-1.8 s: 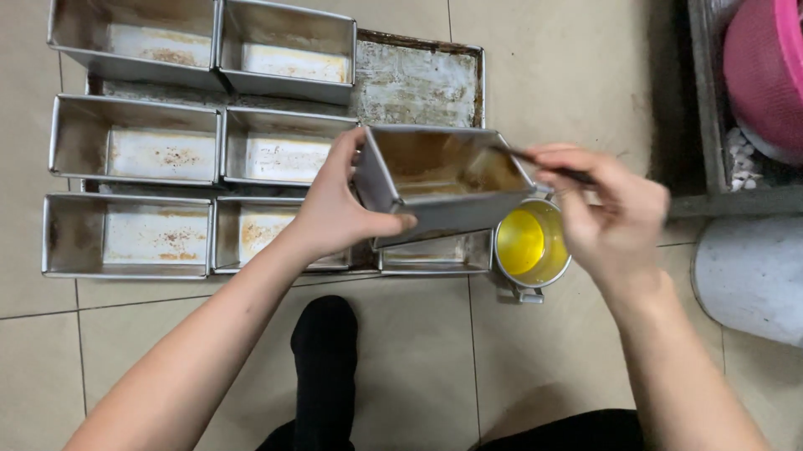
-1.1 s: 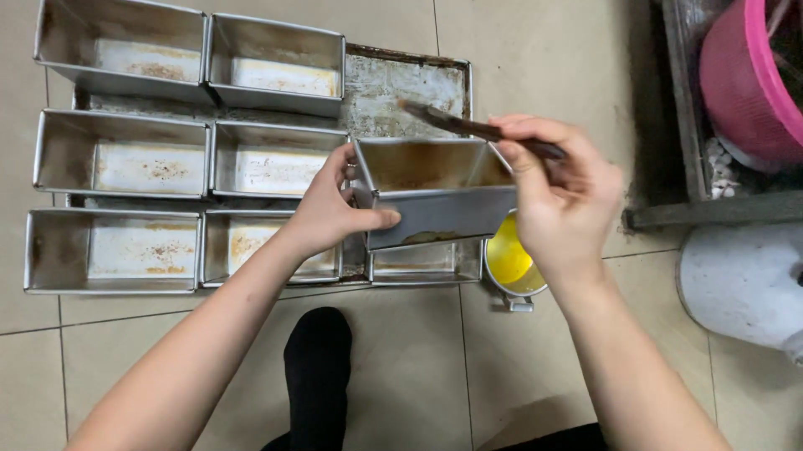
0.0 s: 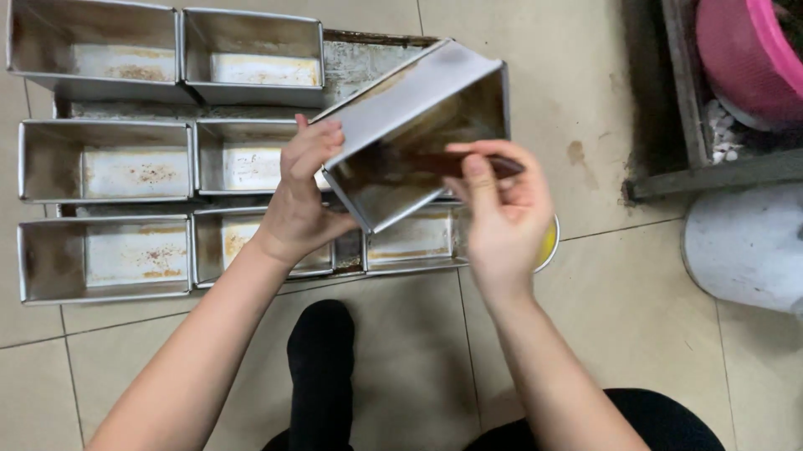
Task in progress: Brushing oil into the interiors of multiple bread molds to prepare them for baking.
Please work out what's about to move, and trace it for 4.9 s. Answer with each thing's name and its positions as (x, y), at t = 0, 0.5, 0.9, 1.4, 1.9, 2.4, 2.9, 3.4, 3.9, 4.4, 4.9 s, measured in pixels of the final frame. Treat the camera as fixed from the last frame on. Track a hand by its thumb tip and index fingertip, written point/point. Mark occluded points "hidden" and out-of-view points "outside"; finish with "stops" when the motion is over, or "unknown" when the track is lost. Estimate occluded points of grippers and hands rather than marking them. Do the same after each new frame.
wooden-handled pastry brush: (445, 163) (448, 198) (471, 194) (505, 180) (508, 197) (633, 255) (609, 263) (611, 259) (609, 263) (615, 263) (593, 253)
short browned metal loaf pan: (414, 135) (426, 145) (423, 152) (459, 167) (446, 154) (389, 89) (396, 64) (423, 89) stops
metal loaf pan with orange-stained base: (251, 244) (251, 244) (251, 244) (251, 244) (251, 244) (251, 244) (251, 244) (251, 244) (251, 244) (251, 244) (286, 284)
left hand: (374, 214)/(334, 149) (366, 209)/(369, 160) (359, 217)/(391, 161) (383, 207)/(422, 152) (371, 194)/(410, 129) (346, 128)/(335, 36) (359, 115)/(314, 20) (363, 231)/(392, 131) (370, 207)/(382, 98) (364, 197)/(351, 129) (235, 330)/(216, 236)
right hand: (476, 165)/(478, 153) (451, 189)/(453, 178) (484, 216)/(478, 213) (525, 192)/(520, 187) (527, 207)/(527, 199) (668, 275)/(690, 274) (633, 280)/(644, 282) (636, 276)/(651, 279) (631, 279)/(647, 280) (634, 270)/(644, 269) (605, 253)/(610, 247)

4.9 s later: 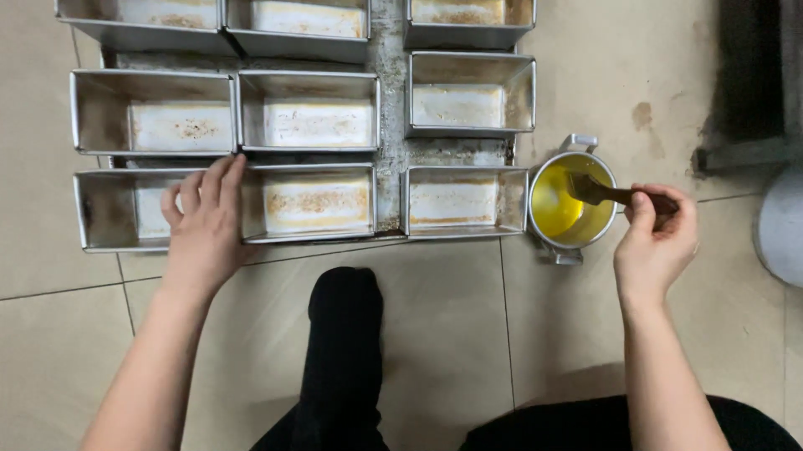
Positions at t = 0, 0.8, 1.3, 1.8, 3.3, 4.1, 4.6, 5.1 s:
wooden-handled pastry brush: (620, 195) (641, 210) (307, 206) (329, 184) (384, 182) (402, 204) (362, 177) (317, 194)
metal loaf pan with orange-stained base: (307, 202) (295, 211) (261, 192) (222, 168) (250, 179) (285, 184) (316, 200) (320, 195)
left hand: (259, 257)/(239, 163) (284, 261)/(240, 171) (297, 251)/(210, 170) (267, 243)/(171, 175) (300, 237)/(228, 167) (302, 242)/(217, 138) (292, 241)/(258, 146) (291, 244)/(254, 163)
right hand: (633, 196)/(639, 190) (657, 211)/(676, 205) (329, 205)/(336, 198) (342, 188)/(345, 185) (384, 185)/(383, 180) (416, 220)/(416, 219) (370, 187)/(365, 189) (335, 201)/(326, 198)

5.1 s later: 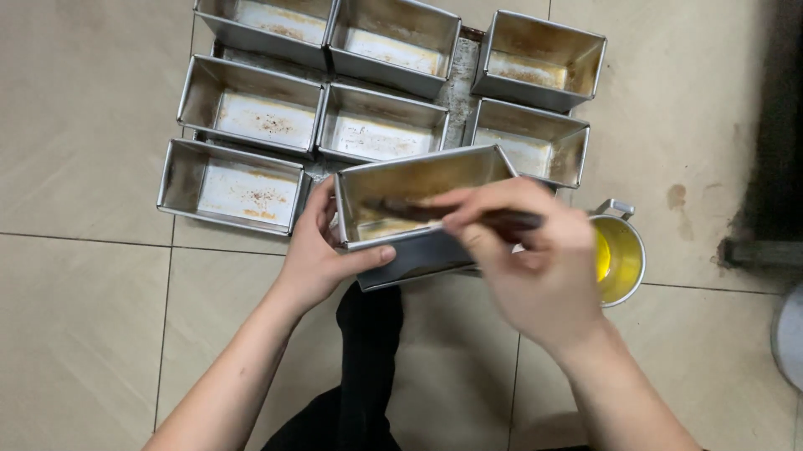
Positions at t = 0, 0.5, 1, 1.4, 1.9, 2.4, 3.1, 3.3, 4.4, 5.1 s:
wooden-handled pastry brush: (449, 213) (411, 211) (404, 213) (530, 251) (734, 266) (644, 251) (713, 265) (731, 248) (393, 144) (408, 189)
metal loaf pan with orange-stained base: (424, 213) (394, 166) (377, 181) (389, 209) (399, 230) (407, 221) (409, 228) (389, 232) stops
metal loaf pan with shiny base: (383, 125) (383, 125) (383, 125) (383, 125) (383, 125) (383, 125) (383, 125) (383, 125) (389, 131) (394, 149)
left hand: (388, 255)/(358, 176) (389, 243)/(302, 173) (353, 238)/(292, 196) (350, 254)/(317, 182) (349, 269)/(336, 184) (339, 272)/(335, 178) (373, 256)/(360, 151) (311, 167)/(308, 80) (376, 200)/(314, 108) (358, 210)/(354, 139)
right hand: (464, 221)/(460, 217) (424, 219)/(435, 211) (424, 208)/(436, 202) (564, 252)/(582, 244) (759, 267)/(786, 272) (657, 246)/(672, 244) (734, 265)/(759, 268) (781, 262)/outside (412, 143)/(431, 133) (430, 187)/(428, 185)

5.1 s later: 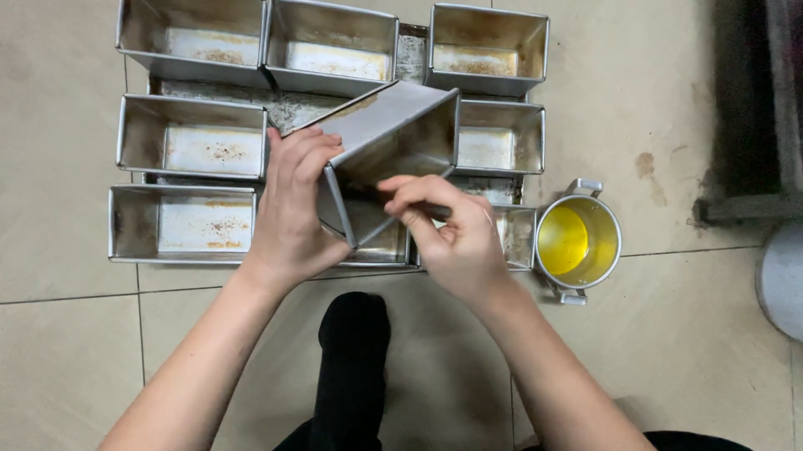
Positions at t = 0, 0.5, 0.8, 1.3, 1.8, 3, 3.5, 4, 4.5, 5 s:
wooden-handled pastry brush: (395, 198) (440, 233) (456, 244) (478, 168) (521, 172) (459, 179) (439, 204) (457, 199) (580, 233) (668, 263)
metal loaf pan with shiny base: (374, 160) (381, 162) (376, 150) (381, 166) (399, 191) (400, 212) (386, 166) (388, 168) (398, 178) (394, 145)
left hand: (347, 223)/(335, 152) (344, 227)/(350, 162) (346, 215)/(342, 153) (379, 225)/(346, 154) (392, 258)/(338, 162) (381, 244)/(349, 164) (364, 225)/(306, 168) (343, 224)/(307, 167) (339, 211)/(315, 119) (338, 177)/(318, 81)
right hand: (417, 194)/(414, 192) (464, 236)/(461, 235) (479, 254)/(481, 256) (475, 179)/(485, 172) (528, 177)/(543, 181) (465, 184)/(483, 183) (480, 190)/(502, 181) (482, 193)/(503, 183) (624, 227)/(652, 217) (692, 259)/(720, 261)

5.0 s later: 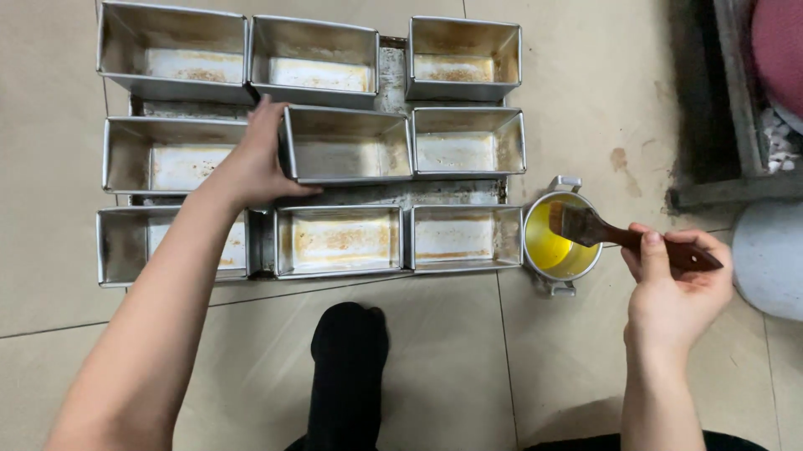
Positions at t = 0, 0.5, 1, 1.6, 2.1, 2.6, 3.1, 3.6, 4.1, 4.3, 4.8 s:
wooden-handled pastry brush: (632, 241) (620, 232) (627, 251) (624, 258) (675, 255) (498, 212) (460, 208) (463, 243) (505, 231) (498, 202) (514, 170)
metal loaf pan with yellow-streaked base: (314, 61) (314, 61) (314, 61) (324, 66) (321, 38) (489, 183) (463, 184) (447, 191) (440, 195) (436, 200) (445, 199)
left hand: (315, 189)/(289, 101) (321, 205)/(294, 94) (262, 142)/(232, 43) (274, 110)/outside (311, 110)/(197, 18) (457, 235)/(402, 157) (422, 228)/(393, 167) (399, 231)/(412, 180) (401, 235)/(407, 180) (421, 242)/(412, 180) (438, 249)/(404, 170)
right hand: (653, 234)/(679, 232) (632, 228)/(654, 225) (639, 246)/(659, 242) (639, 253)/(658, 252) (700, 255)/(731, 260) (521, 211)/(541, 202) (475, 211)/(487, 205) (489, 243)/(484, 246) (515, 241)/(511, 241) (490, 203)/(496, 199) (511, 170)/(528, 167)

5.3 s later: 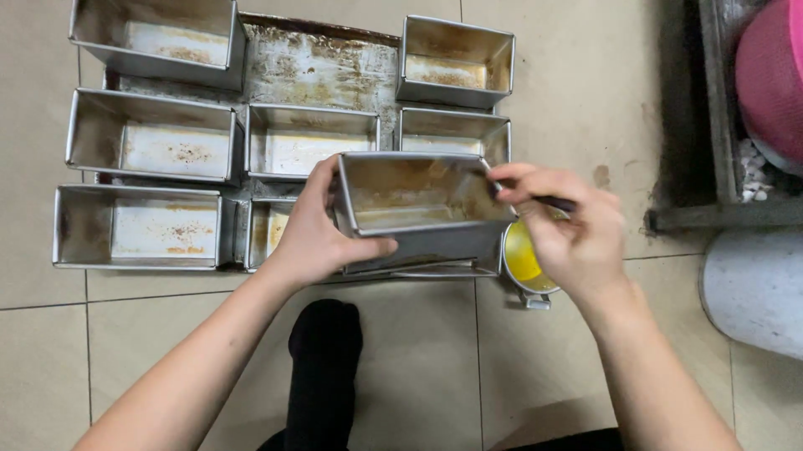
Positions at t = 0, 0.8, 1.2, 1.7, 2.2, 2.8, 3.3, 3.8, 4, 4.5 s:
wooden-handled pastry brush: (504, 187) (493, 196) (514, 177) (423, 210) (421, 220) (656, 260) (670, 273) (654, 268) (653, 264) (638, 262)
metal loaf pan with shiny base: (311, 140) (311, 140) (311, 140) (311, 140) (311, 140) (311, 140) (311, 140) (311, 140) (311, 140) (366, 139)
metal loaf pan with yellow-streaked base: (424, 209) (423, 224) (424, 191) (388, 156) (377, 146) (314, 39) (305, 41) (337, 37) (345, 47) (343, 31)
left hand: (393, 251)/(360, 158) (394, 254)/(357, 178) (404, 253)/(348, 166) (358, 212)/(304, 158) (331, 197)/(298, 151) (286, 79)/outside (260, 92)/outside (315, 79)/outside (325, 93)/outside (333, 185)/(362, 76)
right hand: (515, 191)/(513, 194) (494, 196)/(508, 192) (539, 178)/(571, 182) (463, 200)/(483, 197) (448, 210)/(464, 205) (689, 267)/(716, 273) (703, 281)/(727, 291) (687, 273)/(710, 285) (687, 265)/(715, 275) (670, 264)/(692, 275)

